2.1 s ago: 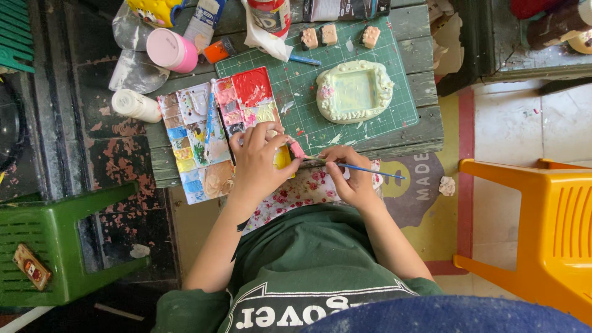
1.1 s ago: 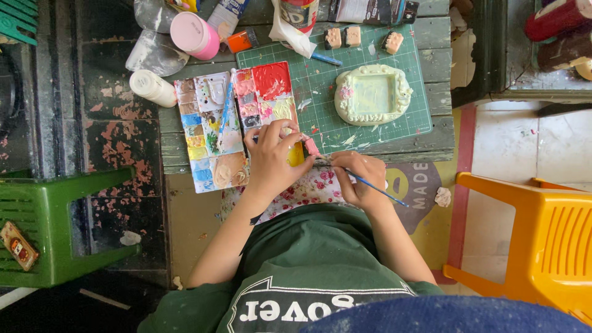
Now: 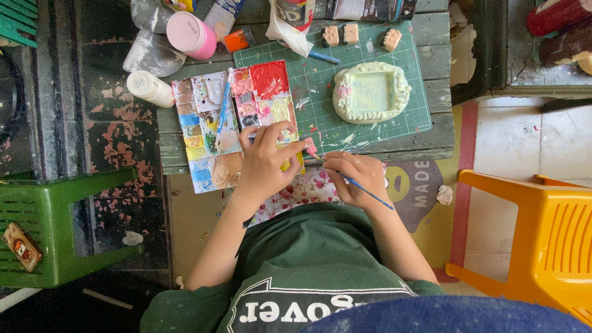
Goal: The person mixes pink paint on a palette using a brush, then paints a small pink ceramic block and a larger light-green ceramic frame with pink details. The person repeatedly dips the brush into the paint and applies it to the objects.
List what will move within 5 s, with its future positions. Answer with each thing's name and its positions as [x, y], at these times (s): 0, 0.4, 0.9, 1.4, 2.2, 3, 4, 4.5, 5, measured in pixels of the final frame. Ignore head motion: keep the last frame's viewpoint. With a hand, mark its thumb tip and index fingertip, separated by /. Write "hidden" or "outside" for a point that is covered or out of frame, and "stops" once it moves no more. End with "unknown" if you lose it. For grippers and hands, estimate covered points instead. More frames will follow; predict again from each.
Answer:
thin blue paintbrush: [352, 181] [362, 174] [369, 142] [375, 134] [365, 166] [379, 173] [373, 169] [370, 159] [388, 150]
left hand: [295, 157]/[303, 147] [295, 157]/[304, 148] [296, 157]/[305, 146] [296, 155]/[305, 146] [289, 154]/[299, 141] [284, 154]/[291, 141] [279, 155]/[286, 142] stops
right hand: [330, 168]/[329, 165] [335, 163]/[336, 160] [346, 144]/[342, 145] [357, 135]/[353, 136] [339, 156]/[336, 151] [351, 159]/[347, 158] [348, 157]/[347, 154] [344, 149]/[347, 146] [369, 138]/[364, 136]

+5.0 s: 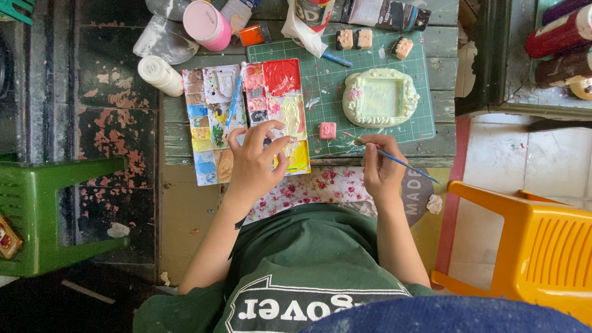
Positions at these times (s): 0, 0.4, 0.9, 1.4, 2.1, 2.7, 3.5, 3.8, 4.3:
thin blue paintbrush: [388, 156] [370, 168] [379, 158] [379, 152] [385, 151] [388, 157] [381, 191] [397, 188] outside
left hand: [280, 154]/[288, 142] [281, 154]/[287, 141] [276, 157]/[286, 142] [275, 157]/[284, 143] [276, 157]/[286, 143] [284, 144]/[293, 124] [300, 157]/[309, 130] [299, 154]/[311, 129] [248, 143]/[247, 115]
right hand: [370, 143]/[366, 141] [346, 156]/[352, 152] [355, 148]/[359, 147] [354, 143]/[358, 144] [361, 145]/[365, 145] [370, 152]/[373, 150] [356, 177]/[358, 172] [373, 172]/[374, 169] outside

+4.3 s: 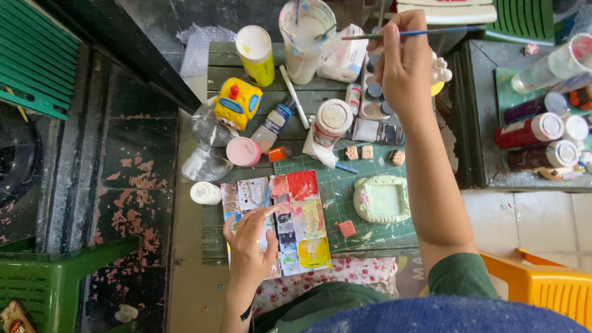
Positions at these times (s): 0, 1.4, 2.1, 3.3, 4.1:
thin blue paintbrush: [412, 33] [329, 223] [332, 237] [334, 243] [339, 23]
left hand: [270, 233]/[270, 210] [245, 243]/[239, 225] [246, 241]/[235, 222] [246, 240]/[231, 219] [239, 235]/[227, 217]
right hand: [388, 28]/[390, 33] [325, 219]/[327, 216] [329, 235]/[325, 230] [339, 247]/[326, 235] [329, 25]/[340, 22]

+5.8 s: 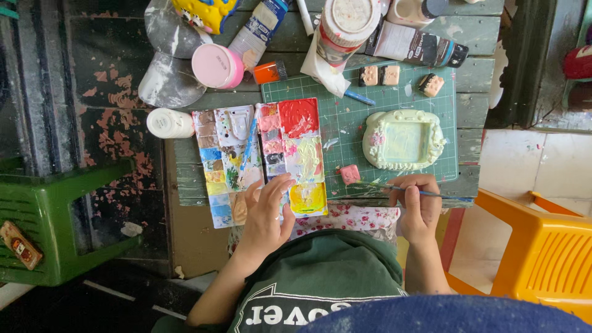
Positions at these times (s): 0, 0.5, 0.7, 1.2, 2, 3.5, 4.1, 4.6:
thin blue paintbrush: [412, 191] [417, 192] [418, 192] [418, 192] [410, 192] [401, 210] [397, 217] [396, 220]
left hand: [288, 207]/[288, 181] [289, 203]/[298, 178] [286, 199]/[305, 180] [287, 196]/[296, 169] [234, 178]/[228, 155] [315, 188]/[324, 165] stops
right hand: [412, 187]/[407, 185] [419, 187]/[411, 186] [420, 188]/[413, 187] [419, 187]/[413, 186] [405, 188]/[400, 187] [392, 201]/[392, 200] [388, 207]/[388, 206] [387, 211]/[386, 208]

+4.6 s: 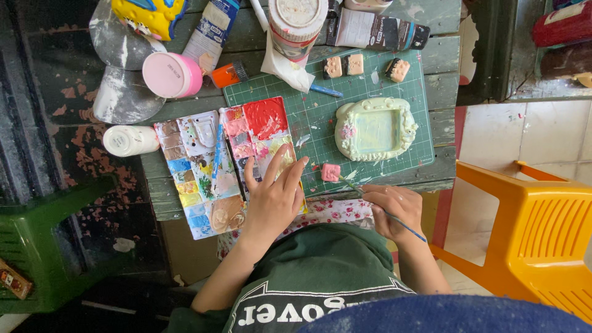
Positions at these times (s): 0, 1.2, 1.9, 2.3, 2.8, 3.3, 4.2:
thin blue paintbrush: [381, 208] [380, 212] [383, 201] [396, 201] [353, 152] [352, 142] [393, 178]
left hand: [296, 183]/[302, 159] [297, 183]/[302, 157] [298, 183]/[304, 158] [299, 183]/[304, 158] [304, 186]/[308, 158] [313, 187]/[314, 157] [308, 185]/[311, 155]
right hand: [371, 200]/[370, 197] [369, 202]/[364, 201] [374, 190]/[371, 187] [390, 188]/[382, 189] [339, 156]/[342, 154] [341, 143]/[346, 142] [374, 171]/[374, 171]

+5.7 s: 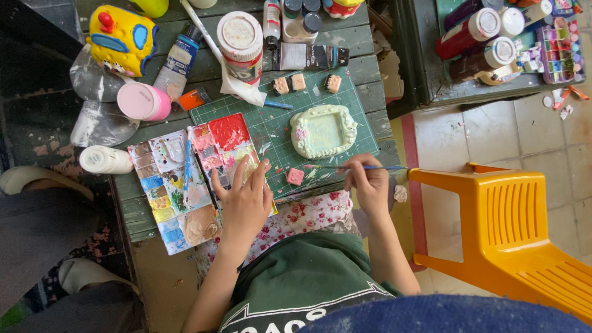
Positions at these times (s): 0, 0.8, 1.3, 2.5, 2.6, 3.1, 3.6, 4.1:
thin blue paintbrush: [361, 167] [339, 182] [352, 179] [348, 168] [355, 164] [347, 176] [346, 181] [345, 185]
right hand: [355, 161]/[349, 165] [331, 179]/[327, 177] [339, 175]/[335, 175] [335, 163]/[332, 161] [340, 159]/[337, 157] [333, 169]/[328, 170] [331, 173]/[326, 173] [330, 178]/[325, 177]

